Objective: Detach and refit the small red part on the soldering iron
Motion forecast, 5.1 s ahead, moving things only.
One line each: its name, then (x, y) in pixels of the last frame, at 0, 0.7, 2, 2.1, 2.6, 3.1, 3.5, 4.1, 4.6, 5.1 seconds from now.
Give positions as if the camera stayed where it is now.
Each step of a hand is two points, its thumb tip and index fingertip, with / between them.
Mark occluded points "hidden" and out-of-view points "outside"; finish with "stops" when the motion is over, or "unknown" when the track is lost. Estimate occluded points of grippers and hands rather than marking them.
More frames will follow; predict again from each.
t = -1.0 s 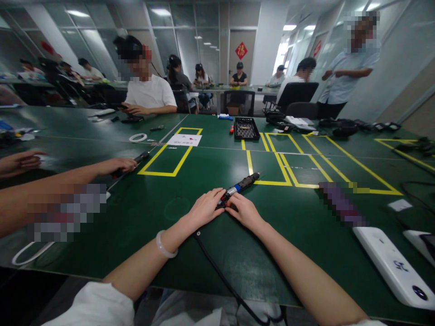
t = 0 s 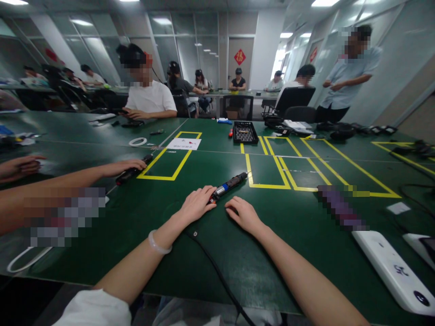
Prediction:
black and blue corded soldering iron: (225, 187) (172, 172) (165, 173) (165, 173) (171, 172) (171, 172) (171, 172) (171, 172) (169, 173) (175, 174)
left hand: (215, 204)/(217, 189) (163, 185)/(162, 176) (158, 180)/(156, 181) (157, 179)/(155, 180) (170, 175)/(171, 175) (227, 207)/(227, 202) (226, 208)/(225, 205) (227, 208)/(226, 207) (167, 179)/(157, 174) (174, 188)/(168, 181)

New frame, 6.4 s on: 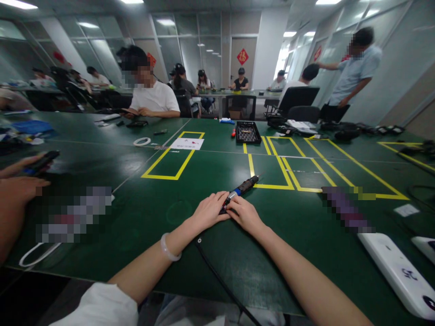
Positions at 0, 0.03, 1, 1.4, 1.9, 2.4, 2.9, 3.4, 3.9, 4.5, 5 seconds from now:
black and blue corded soldering iron: (237, 192) (236, 192) (177, 174) (156, 171) (158, 169) stops
left hand: (229, 216)/(231, 195) (228, 215)/(231, 194) (175, 186)/(170, 175) (156, 183)/(148, 176) (154, 178)/(149, 177) (233, 204)/(238, 202) (233, 209)/(232, 205) (233, 208)/(235, 205) (231, 207)/(232, 205) (162, 180)/(149, 174) (161, 186)/(152, 180)

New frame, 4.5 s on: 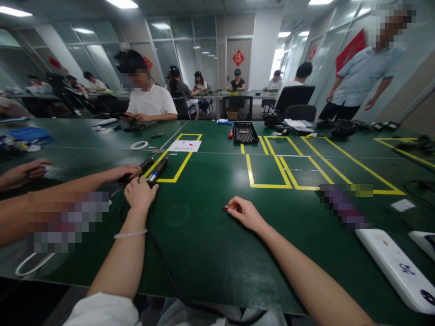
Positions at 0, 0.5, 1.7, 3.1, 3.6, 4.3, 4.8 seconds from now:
black and blue corded soldering iron: (155, 173) (156, 173) (235, 191) (220, 187) (165, 177) (156, 173) (155, 177)
left hand: (158, 183)/(146, 178) (157, 189)/(149, 184) (222, 210)/(227, 194) (213, 202)/(213, 186) (162, 188)/(158, 178) (150, 183)/(147, 183) (227, 206)/(231, 201)

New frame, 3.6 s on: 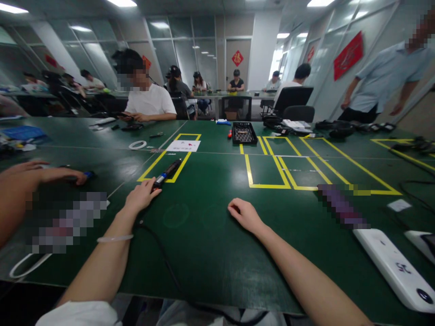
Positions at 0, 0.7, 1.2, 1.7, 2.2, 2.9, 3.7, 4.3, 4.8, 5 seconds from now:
black and blue corded soldering iron: (164, 177) (155, 173) (154, 177) (154, 177) (154, 177) (154, 177) (190, 184) (222, 190) (233, 193) (234, 194)
left hand: (160, 189)/(156, 179) (149, 183)/(145, 183) (226, 207)/(231, 202) (226, 211)/(227, 208) (228, 210)/(230, 207) (165, 186)/(154, 177) unknown
right hand: (230, 208)/(229, 212) (230, 209)/(230, 212) (228, 213)/(227, 202) (227, 212)/(227, 210) (229, 207)/(230, 207) (228, 210)/(228, 207) (227, 212)/(228, 209) (226, 211)/(228, 211) stops

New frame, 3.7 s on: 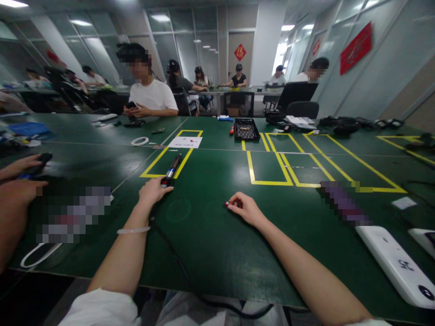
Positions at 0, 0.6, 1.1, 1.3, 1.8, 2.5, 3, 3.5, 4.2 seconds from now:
black and blue corded soldering iron: (192, 178) (225, 184) (236, 188) (237, 188) (237, 188) (229, 186) (176, 174) (153, 170) (153, 171)

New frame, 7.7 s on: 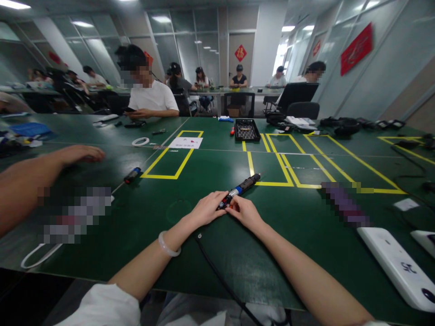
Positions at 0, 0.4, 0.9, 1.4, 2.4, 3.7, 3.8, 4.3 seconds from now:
black and blue corded soldering iron: (238, 190) (238, 191) (240, 189) (201, 179) (162, 173) stops
left hand: (226, 211)/(231, 194) (227, 211)/(230, 195) (232, 207)/(234, 191) (195, 193)/(193, 179) (157, 181)/(153, 182) (229, 207)/(231, 201) (229, 207)/(231, 203) (207, 190)/(206, 183)

